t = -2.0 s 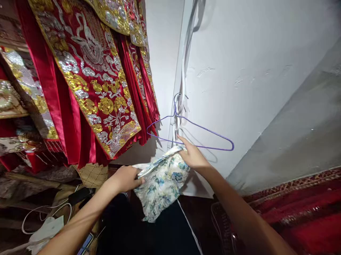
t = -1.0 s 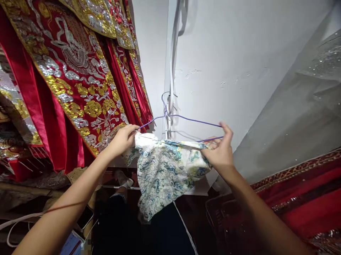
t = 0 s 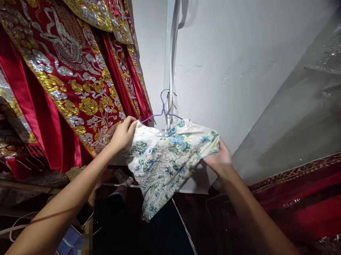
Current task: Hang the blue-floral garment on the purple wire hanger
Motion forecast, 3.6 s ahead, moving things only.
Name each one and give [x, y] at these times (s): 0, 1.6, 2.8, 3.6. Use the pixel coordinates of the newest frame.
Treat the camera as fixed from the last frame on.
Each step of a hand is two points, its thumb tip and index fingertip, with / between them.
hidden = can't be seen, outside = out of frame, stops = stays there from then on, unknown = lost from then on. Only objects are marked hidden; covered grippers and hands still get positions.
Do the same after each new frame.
blue-floral garment: [164, 160] [151, 159] [151, 159] [155, 157]
purple wire hanger: [168, 125] [179, 124] [167, 129] [167, 129]
left hand: [138, 123]/[139, 123] [132, 143]/[146, 141] [154, 194]/[147, 184] [164, 197]/[167, 200]

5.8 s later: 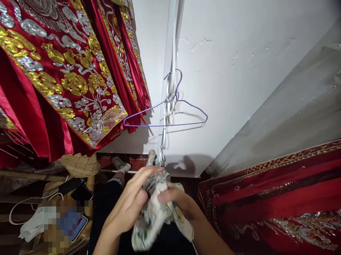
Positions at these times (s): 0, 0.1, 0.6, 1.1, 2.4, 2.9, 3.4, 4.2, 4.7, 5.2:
blue-floral garment: [157, 211] [154, 218] [158, 163] [163, 157] [164, 163] [172, 153] [164, 149] [155, 201] [91, 205] [150, 142]
purple wire hanger: [169, 113] [169, 113] [169, 113] [169, 113] [186, 118] [178, 114] [171, 111] [146, 155] [121, 154] [166, 98]
left hand: [148, 195]/[162, 179] [152, 191]/[164, 191] [128, 162]/[125, 163] [128, 144]/[132, 135] [149, 114]/[154, 110] [139, 102]/[136, 106] [129, 117]/[126, 124] [151, 120]/[154, 129] [147, 110]/[163, 120] unknown
right hand: [152, 191]/[148, 191] [152, 201]/[148, 196] [178, 132]/[177, 124] [192, 134]/[187, 131] [201, 146]/[193, 126] unknown

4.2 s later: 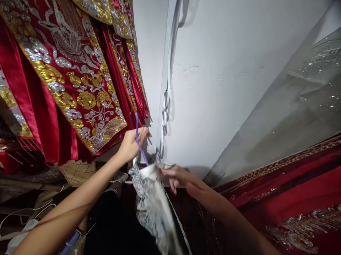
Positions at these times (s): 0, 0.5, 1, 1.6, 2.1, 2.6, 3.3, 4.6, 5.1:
blue-floral garment: [152, 202] [95, 205] [148, 150] [147, 153] [144, 157] [143, 157] [144, 147] [153, 168] [152, 170]
purple wire hanger: [145, 160] [122, 159] [163, 110] [161, 124] stops
left hand: [149, 130]/[152, 137] [146, 122]/[159, 130] unknown
right hand: [185, 185]/[165, 177] [158, 163]/[157, 141] [187, 128]/[192, 106] [189, 145]/[199, 127] [166, 173]/[163, 188] [163, 180]/[163, 193] [163, 123]/[164, 132] [162, 192]/[165, 204] [170, 160]/[157, 175]

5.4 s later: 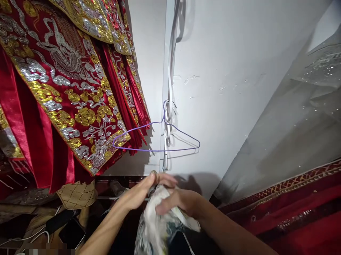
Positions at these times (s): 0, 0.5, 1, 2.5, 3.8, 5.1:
blue-floral garment: [160, 225] [154, 186] [160, 180] [166, 177] [159, 165] [153, 177]
purple wire hanger: [159, 137] [159, 137] [171, 139] [172, 132] [188, 129] [171, 138]
left hand: [155, 177]/[167, 189] [127, 182]/[123, 185] [136, 150]/[139, 149] [137, 135]/[135, 139] [128, 152]/[142, 154] unknown
right hand: [164, 223]/[159, 209] [177, 151]/[170, 146] [183, 153]/[188, 159] [232, 133]/[206, 138] [206, 154]/[208, 140] [169, 199]/[174, 213]

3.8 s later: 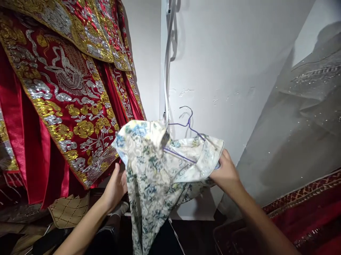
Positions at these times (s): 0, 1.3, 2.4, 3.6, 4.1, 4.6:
blue-floral garment: [156, 177] [150, 190] [152, 182] [155, 197] [169, 254] [165, 220]
purple wire hanger: [184, 140] [164, 150] stops
right hand: [203, 164]/[204, 150] [167, 215]/[172, 231] [174, 152]/[171, 158] [166, 231]/[172, 250] [184, 206]/[163, 207] [179, 190]/[177, 189]

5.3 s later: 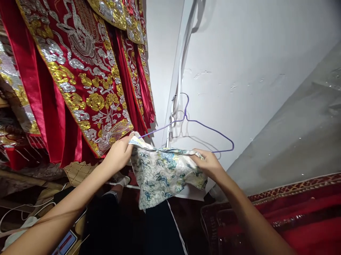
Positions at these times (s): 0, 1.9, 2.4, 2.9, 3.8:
blue-floral garment: [164, 174] [183, 166] [115, 206] [156, 155] [147, 158]
purple wire hanger: [185, 135] [194, 122] [148, 161] [173, 121] [168, 129]
left hand: [135, 140]/[141, 138] [159, 120]/[160, 109] [157, 118]/[151, 147] unknown
right hand: [190, 154]/[188, 159] [248, 164]/[234, 156] [178, 173]/[180, 142] [196, 136]/[201, 117] [162, 191]/[161, 203]

